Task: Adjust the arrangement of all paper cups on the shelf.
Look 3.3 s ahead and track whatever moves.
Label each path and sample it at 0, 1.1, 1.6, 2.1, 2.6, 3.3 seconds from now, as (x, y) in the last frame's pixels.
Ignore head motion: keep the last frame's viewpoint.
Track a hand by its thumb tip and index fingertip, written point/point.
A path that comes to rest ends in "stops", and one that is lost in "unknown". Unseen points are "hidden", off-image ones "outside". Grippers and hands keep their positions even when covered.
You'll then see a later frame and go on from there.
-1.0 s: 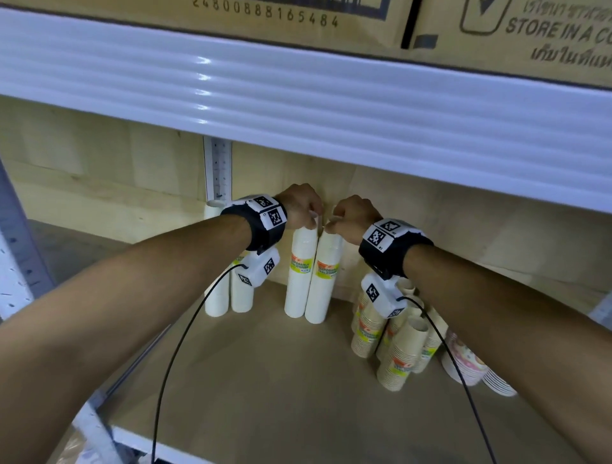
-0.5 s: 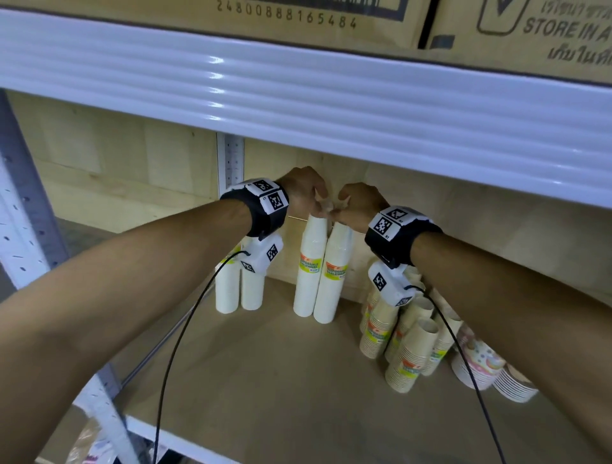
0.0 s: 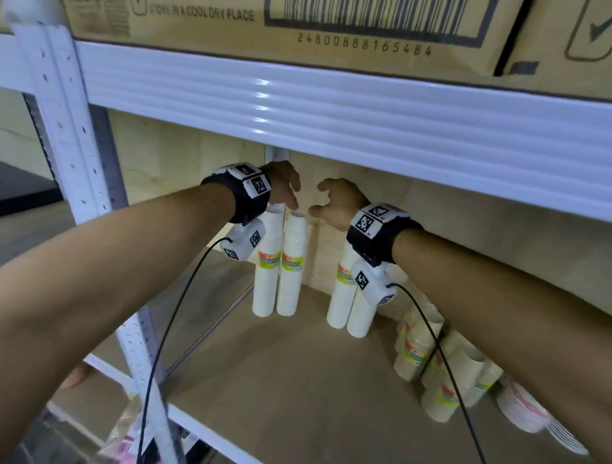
tall stack of white paper cups: (269, 260) (267, 267) (304, 291) (333, 300) (342, 297) (344, 303)
tall stack of white paper cups: (292, 264) (290, 272) (334, 308) (370, 324) (374, 317) (381, 329)
left hand: (299, 203)/(298, 185) (283, 220)/(292, 209) (317, 237)/(329, 229) (345, 248)/(359, 241) (353, 248)/(366, 240) (365, 243)/(373, 221)
right hand: (308, 208)/(319, 185) (305, 222)/(304, 209) (344, 232)/(342, 220) (374, 247)/(372, 237) (380, 251)/(376, 246) (382, 247)/(381, 235)

